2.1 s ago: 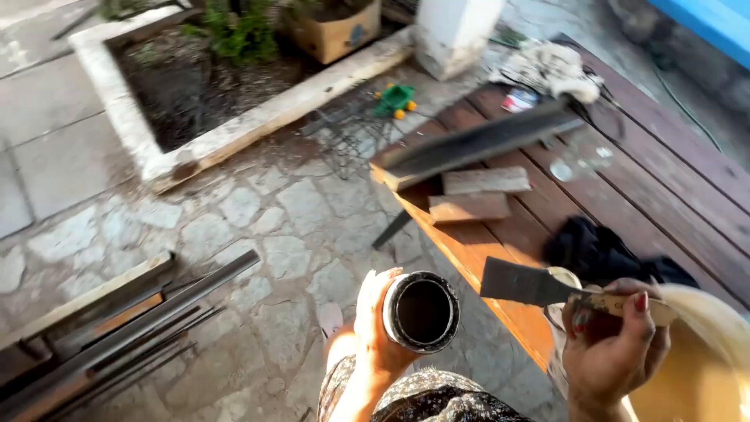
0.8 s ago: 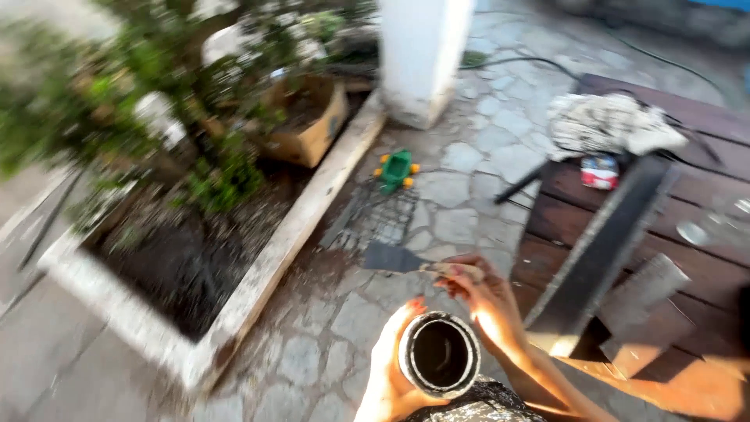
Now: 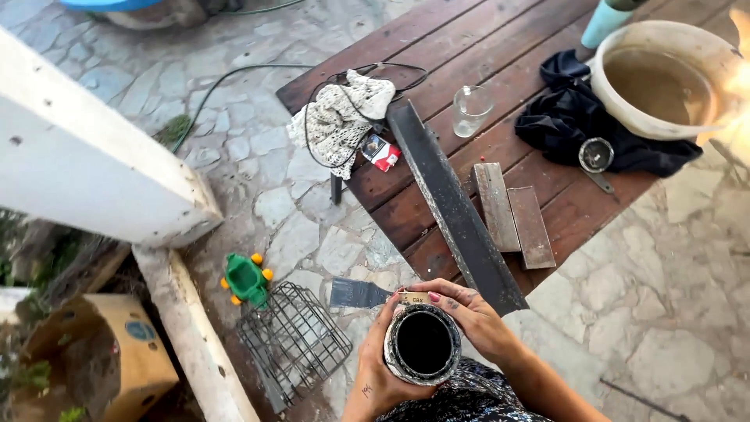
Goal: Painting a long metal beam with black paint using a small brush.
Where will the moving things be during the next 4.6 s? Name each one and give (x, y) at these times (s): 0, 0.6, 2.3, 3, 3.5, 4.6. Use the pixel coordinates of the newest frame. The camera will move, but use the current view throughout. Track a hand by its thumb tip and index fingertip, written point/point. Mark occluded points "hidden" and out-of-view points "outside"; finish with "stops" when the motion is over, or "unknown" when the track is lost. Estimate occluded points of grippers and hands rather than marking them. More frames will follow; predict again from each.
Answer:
small can of black paint: (423, 343) (408, 295) (423, 296) (426, 307) (428, 306) (427, 300)
paintbrush with wooden handle: (387, 297) (378, 259) (376, 261) (379, 271) stops
thin wooden stirring stick: hidden hidden (481, 276) (439, 292) (437, 296) (437, 298)
left hand: (439, 380)/(394, 294) (439, 323)/(379, 255) (442, 326)/(382, 259) (445, 337)/(383, 270) (446, 340)/(386, 266) (446, 335)/(382, 263)
right hand: (430, 297)/(409, 290) (474, 278)/(479, 277) (525, 280)/(531, 289) (456, 296)/(445, 282) (455, 292)/(445, 292) (468, 299)/(455, 294)

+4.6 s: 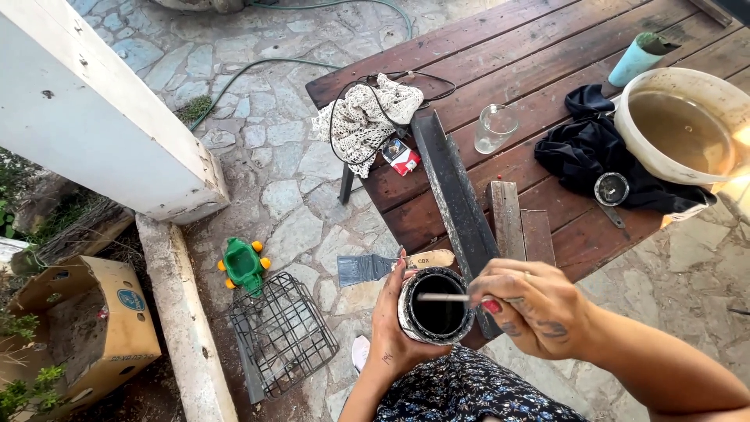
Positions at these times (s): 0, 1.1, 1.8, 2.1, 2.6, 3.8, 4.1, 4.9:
small can of black paint: (436, 305) (437, 307) (424, 308) (426, 308) (423, 309) (428, 302) (425, 303) (424, 295)
paintbrush with wooden handle: (395, 265) (395, 267) (379, 271) (380, 271) (378, 274) (385, 270) (380, 273) (381, 265)
thin wooden stirring stick: (459, 298) (466, 297) (557, 253) (558, 257) (556, 254) (443, 305) (443, 312) (445, 286)
left hand: (450, 343)/(398, 261) (454, 343)/(398, 262) (446, 343)/(382, 268) (447, 341)/(384, 266) (445, 339)/(381, 270) (449, 331)/(389, 268) (447, 330)/(383, 267) (449, 319)/(383, 259)
right hand: (492, 302)/(477, 297) (488, 285)/(478, 286) (632, 220)/(615, 229) (643, 220)/(625, 231) (656, 223)/(637, 220) (457, 296)/(447, 293) (448, 298)/(442, 300) (464, 279)/(454, 283)

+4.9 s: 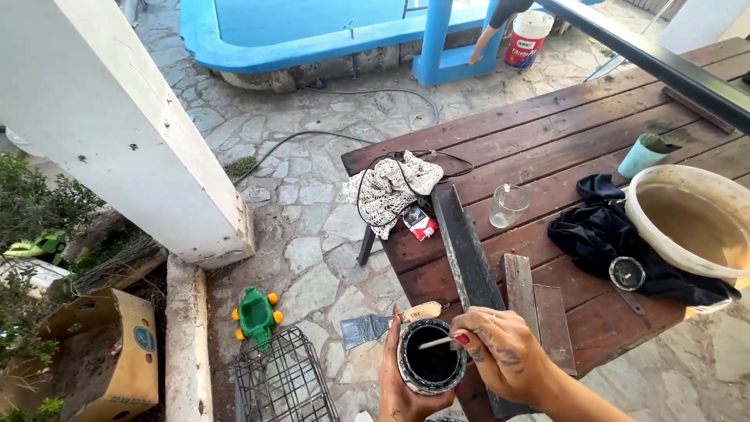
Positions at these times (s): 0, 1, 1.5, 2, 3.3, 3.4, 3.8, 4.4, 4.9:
paintbrush with wooden handle: (391, 321) (403, 326) (401, 309) (402, 314) (399, 317) stops
thin wooden stirring stick: (448, 340) (451, 347) (475, 341) (457, 345) (462, 352) (457, 334) (465, 341) (462, 347) (463, 341)
left hand: (455, 385)/(394, 316) (420, 327)/(407, 306) (466, 380)/(406, 303) (466, 389)/(405, 309) (462, 385)/(404, 314) stops
right hand: (465, 334)/(457, 338) (466, 332)/(463, 339) (488, 330)/(481, 333) (476, 335)/(467, 340) (467, 337)/(464, 339) (467, 333)/(463, 335) (470, 331)/(466, 334) (468, 334)/(464, 337) (468, 339)/(465, 339)

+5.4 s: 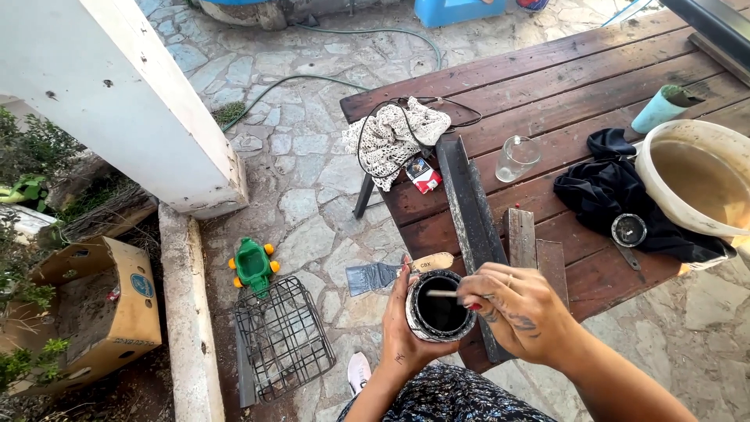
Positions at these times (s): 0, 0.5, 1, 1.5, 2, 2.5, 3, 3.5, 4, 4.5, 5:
thin wooden stirring stick: (457, 294) (470, 305) (477, 300) (480, 308) (466, 314) (464, 293) (470, 296) (478, 304) (481, 297) (556, 264) (520, 268)
right hand: (474, 298)/(464, 297) (474, 295)/(470, 299) (482, 301)/(482, 297) (514, 319)/(496, 308) (483, 304)/(474, 309) (482, 293)/(472, 293) (491, 288)/(479, 291) (496, 284)/(484, 292) (502, 281)/(487, 288) (631, 233)/(603, 243) (576, 250)/(551, 246)

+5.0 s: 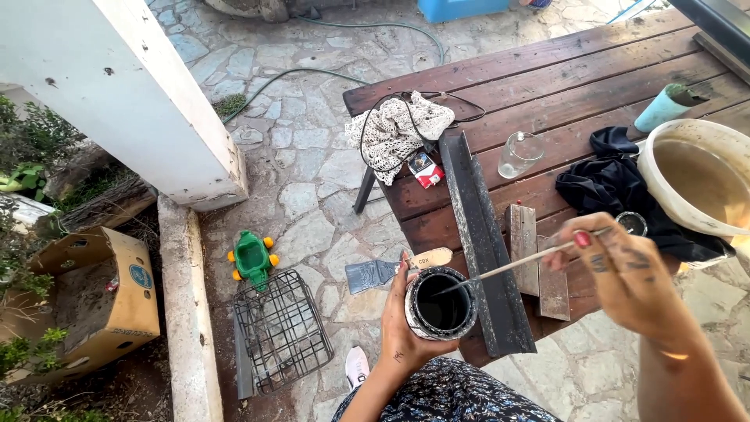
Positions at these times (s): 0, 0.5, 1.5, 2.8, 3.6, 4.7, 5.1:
small can of black paint: (441, 302) (443, 302) (444, 309) (432, 300) (416, 292) (337, 231) (318, 127)
paintbrush with wooden handle: (398, 267) (402, 266) (402, 271) (390, 267) (377, 261) (312, 203) (343, 94)
thin wooden stirring stick: (525, 260) (540, 268) (528, 263) (546, 261) (508, 253) hidden hidden
left hand: (461, 338)/(401, 264) (461, 335)/(405, 263) (464, 340)/(404, 267) (450, 331)/(392, 263) (440, 318)/(378, 257) (347, 258)/(311, 195) (329, 143)/(294, 105)
right hand: (581, 243)/(556, 238) (625, 244)/(603, 242) (597, 240)/(578, 239) (640, 241)/(611, 236) (533, 288)/(525, 273) (348, 200)/(347, 201) (371, 90)/(367, 88)

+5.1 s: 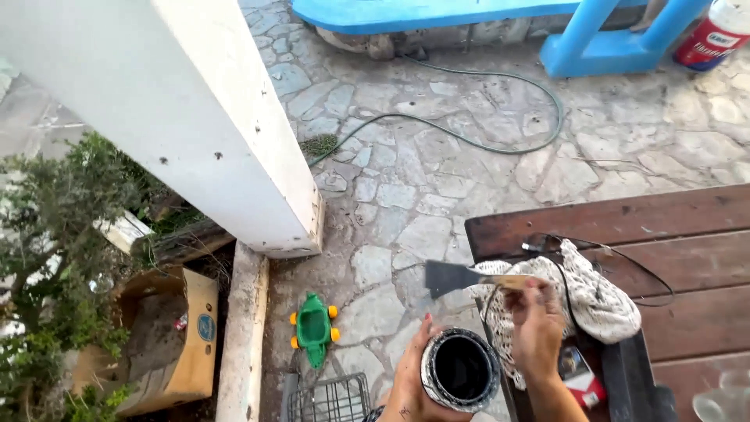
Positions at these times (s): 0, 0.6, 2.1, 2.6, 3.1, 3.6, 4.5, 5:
small can of black paint: (459, 369) (435, 185) outside outside outside outside outside outside
paintbrush with wooden handle: (486, 279) (529, 203) outside outside outside outside outside outside
left hand: (473, 409)/(426, 316) (443, 208)/(420, 152) outside outside outside outside outside outside
right hand: (531, 288)/(525, 284) (562, 198)/(549, 193) outside outside outside outside outside outside

